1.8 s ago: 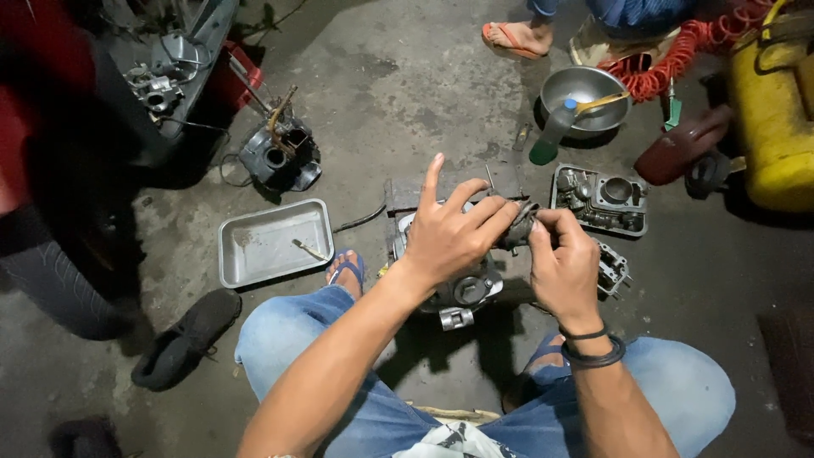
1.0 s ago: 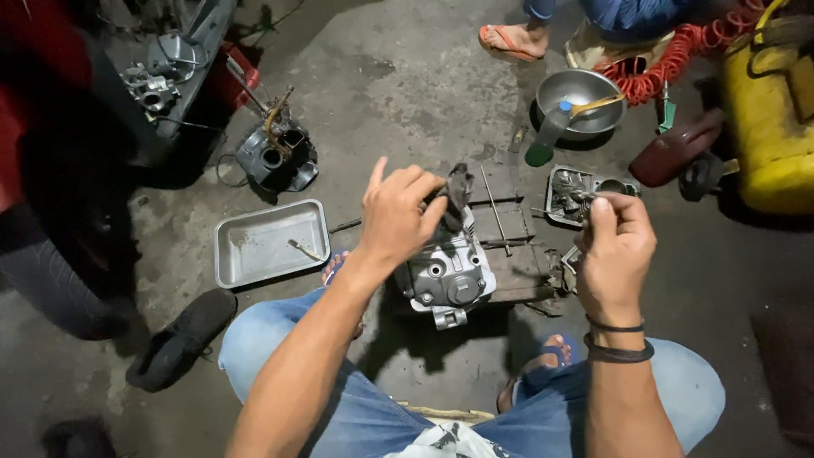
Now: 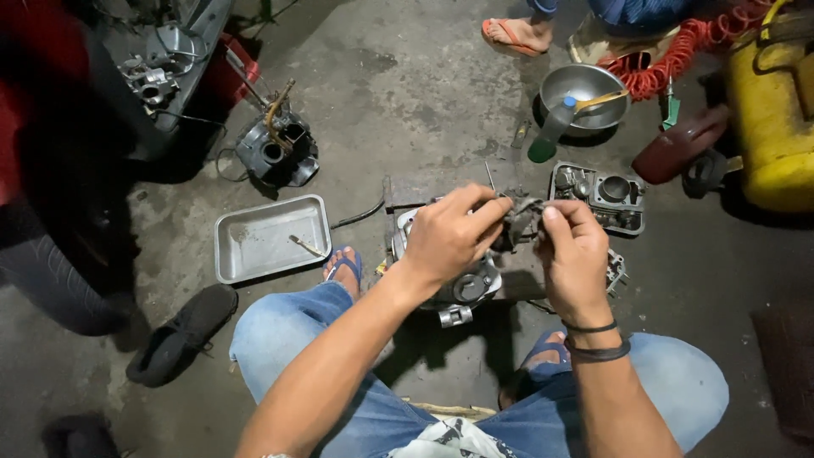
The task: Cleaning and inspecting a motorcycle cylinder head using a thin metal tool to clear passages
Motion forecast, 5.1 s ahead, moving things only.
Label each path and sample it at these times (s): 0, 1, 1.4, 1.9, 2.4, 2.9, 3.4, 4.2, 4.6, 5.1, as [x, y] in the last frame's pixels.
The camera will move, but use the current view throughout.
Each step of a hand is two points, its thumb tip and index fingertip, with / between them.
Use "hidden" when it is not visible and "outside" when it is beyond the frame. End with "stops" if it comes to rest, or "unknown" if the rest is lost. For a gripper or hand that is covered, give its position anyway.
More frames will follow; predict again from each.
silver cylinder head: [450, 270] [450, 270] [450, 270] [450, 270] [463, 238] [474, 192] [472, 201] [466, 215] stops
dirty grey rag: [516, 223] [455, 163] [416, 184] [419, 174] stops
short T-handle tool: [537, 209] [602, 210] [575, 204] [542, 216] [526, 217] [505, 229] [507, 232] hidden hidden hidden
left hand: [496, 216]/[501, 203] [435, 166]/[440, 141] [406, 181]/[404, 172] [411, 177]/[403, 166] [428, 213]/[428, 179] [469, 171]/[459, 155] [475, 195]/[463, 177] [469, 206]/[453, 188] stops
right hand: [553, 211]/[545, 209] [622, 196]/[618, 191] [591, 207]/[590, 200] [550, 225]/[546, 216] [535, 219]/[531, 212] [506, 233]/[505, 228] [507, 236]/[511, 227] [494, 249]/[500, 242] [489, 235]/[499, 235] [492, 238]/[501, 240]

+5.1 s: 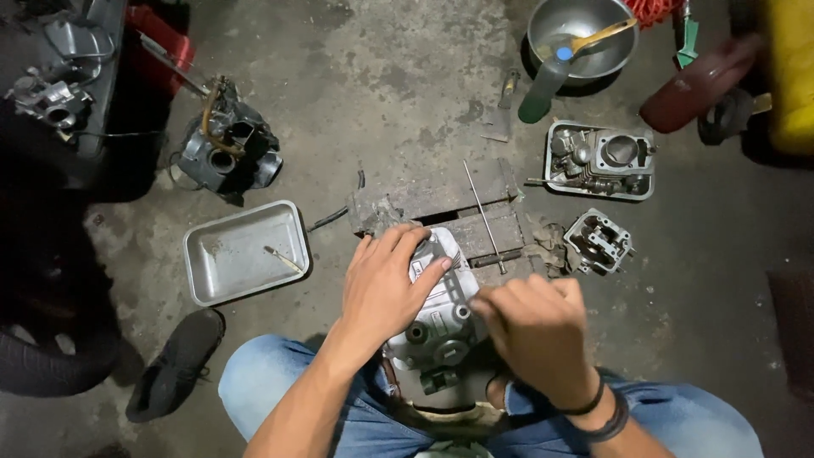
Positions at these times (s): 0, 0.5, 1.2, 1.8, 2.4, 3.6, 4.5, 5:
right hand: [473, 303]/[484, 304] [472, 310]/[483, 309] [473, 315]/[480, 312] [477, 305]/[489, 304] [469, 305]/[487, 309] [477, 296]/[487, 298] [484, 316]/[490, 314] [484, 322]/[488, 314]

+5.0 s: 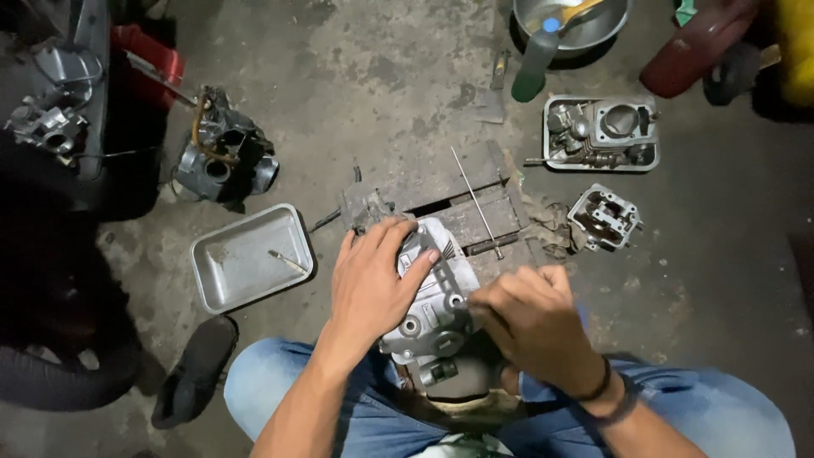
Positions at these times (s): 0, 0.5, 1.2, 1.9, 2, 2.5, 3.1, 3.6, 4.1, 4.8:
silver cylinder head: [425, 296] [424, 296] [425, 294] [421, 293] [423, 294] [421, 301] [422, 299] [423, 304] [422, 301] [408, 276]
short T-handle tool: hidden hidden hidden [494, 269] [472, 263] hidden hidden hidden hidden [481, 276]
left hand: [432, 257]/[410, 226] [431, 257]/[408, 225] [431, 252]/[411, 222] [398, 228]/[380, 198] [397, 231]/[381, 205] [411, 248]/[404, 227] [417, 253]/[406, 231] [418, 252]/[406, 231] [418, 251]/[407, 231] [359, 279]/[326, 244]
right hand: [473, 314]/[476, 306] [474, 304]/[479, 298] [472, 298]/[485, 294] [490, 271]/[498, 263] [472, 267]/[478, 258] [458, 257]/[472, 256] [451, 267]/[463, 272] [449, 268]/[464, 270] [453, 275]/[465, 273] [477, 289]/[469, 269]

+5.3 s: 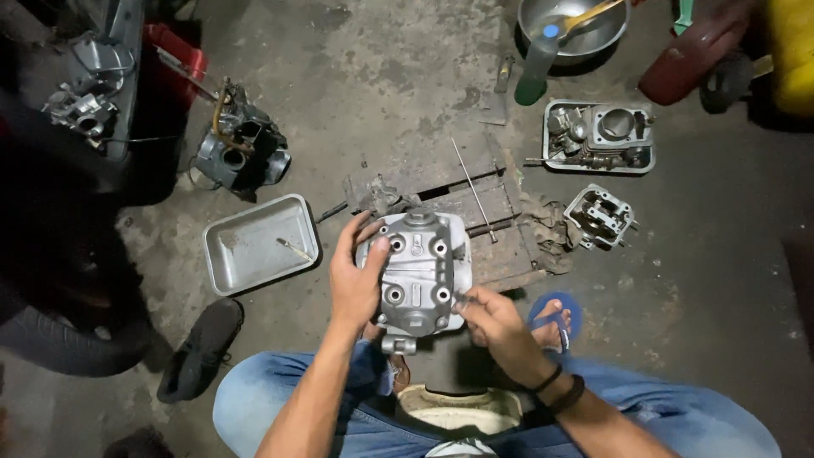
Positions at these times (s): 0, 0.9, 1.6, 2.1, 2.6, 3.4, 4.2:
silver cylinder head: [415, 276] [405, 276] [399, 285] [417, 275] [425, 270] stops
short T-handle tool: [466, 302] hidden hidden [598, 322] stops
long thin metal rod: [473, 190] [473, 190] [478, 166] [461, 273] stops
left hand: [383, 245]/[370, 216] [421, 266]/[423, 258] [359, 244]/[370, 238] [367, 247]/[370, 241] [388, 235]/[391, 227] stops
right hand: [463, 307]/[459, 311] [432, 247]/[425, 219] [485, 183]/[484, 169] [497, 290]/[484, 277] [496, 279]/[484, 278] stops

